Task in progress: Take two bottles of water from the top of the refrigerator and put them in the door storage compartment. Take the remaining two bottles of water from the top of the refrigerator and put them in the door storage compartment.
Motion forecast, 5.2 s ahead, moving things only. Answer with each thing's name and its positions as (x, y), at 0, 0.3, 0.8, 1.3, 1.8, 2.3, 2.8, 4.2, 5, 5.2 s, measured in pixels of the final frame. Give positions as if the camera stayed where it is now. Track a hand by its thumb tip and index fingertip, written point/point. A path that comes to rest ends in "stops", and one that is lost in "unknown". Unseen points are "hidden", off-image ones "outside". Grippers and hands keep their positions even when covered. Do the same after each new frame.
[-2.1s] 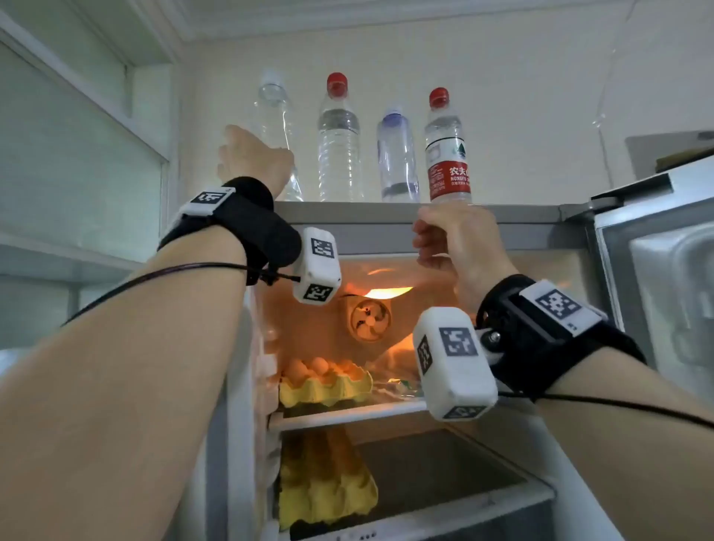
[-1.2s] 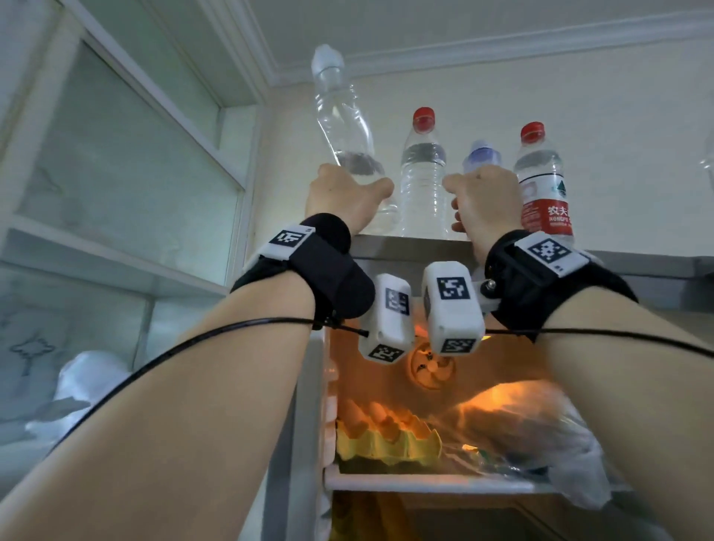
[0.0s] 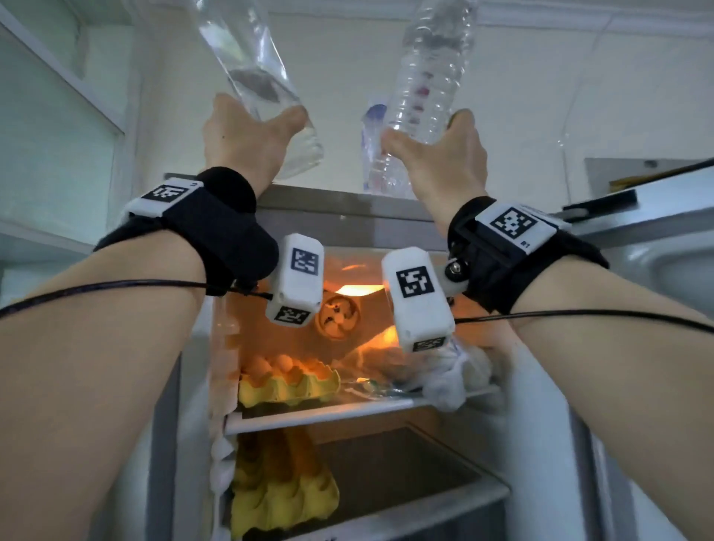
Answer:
clear bottle with white cap: (252, 67) (387, 116) (599, 254) outside outside outside outside stops
unlabeled ribbed bottle with red cap: (428, 80) (538, 118) outside outside outside outside outside stops
small purple-tinted bottle: (373, 145) (373, 145) (373, 145) (373, 145) (373, 145) (373, 145) (373, 145) (373, 145) (410, 133) (424, 115)
bottle with red and white label: (431, 151) (431, 151) (431, 151) (431, 151) (431, 151) (431, 151) (431, 151) (431, 151) (438, 120) (461, 102)
left hand: (306, 101)/(263, 108) (423, 139)/(386, 148) (688, 307)/(600, 295) outside outside outside/(703, 384) (663, 353)/(599, 327) (414, 174)/(374, 164) (428, 164)/(403, 164) (439, 154)/(395, 145)
right hand: (388, 125)/(430, 120) (493, 167)/(540, 159) outside outside outside outside outside (466, 174)/(479, 170) (410, 174)/(430, 168) (422, 161)/(450, 143)

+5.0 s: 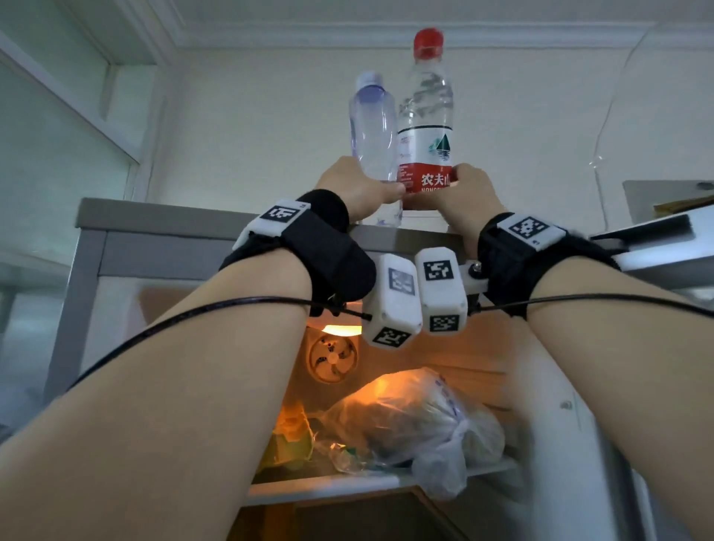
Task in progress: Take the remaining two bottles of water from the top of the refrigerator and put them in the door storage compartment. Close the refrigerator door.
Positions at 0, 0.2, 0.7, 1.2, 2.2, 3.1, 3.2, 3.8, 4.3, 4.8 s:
small purple-tinted bottle: (375, 145) (385, 119) (440, 108) outside hidden hidden hidden hidden hidden hidden
bottle with red and white label: (426, 134) (448, 108) (537, 109) outside hidden hidden hidden hidden hidden hidden
left hand: (412, 184)/(387, 185) (420, 171)/(373, 163) (501, 195)/(443, 184) outside unknown
right hand: (391, 196)/(420, 189) (399, 179)/(439, 159) (482, 223)/(533, 180) outside unknown

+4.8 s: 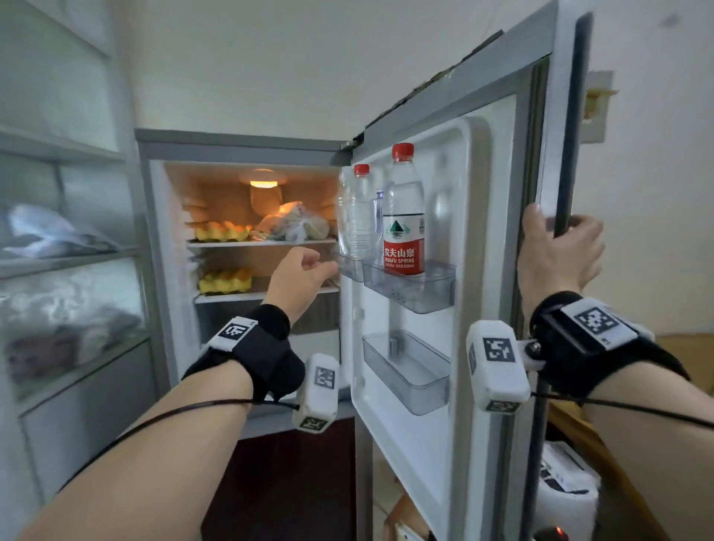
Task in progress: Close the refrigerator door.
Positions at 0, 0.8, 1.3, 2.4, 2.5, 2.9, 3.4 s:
cardboard-covered refrigerator door: (435, 296) (315, 304) (261, 278) (264, 251) (266, 251) (264, 250) (262, 261)
left hand: (334, 262)/(319, 254) (217, 268)/(215, 262) (134, 236)/(138, 243) (146, 249)/(148, 255) (154, 253)/(151, 258) (153, 252)/(148, 260) (127, 255)/(122, 259)
right hand: (536, 204)/(562, 218) (302, 208)/(311, 219) (168, 225)/(170, 237) (223, 261)/(237, 242) (228, 262)/(241, 242) (229, 267)/(242, 244) (230, 258)/(244, 246)

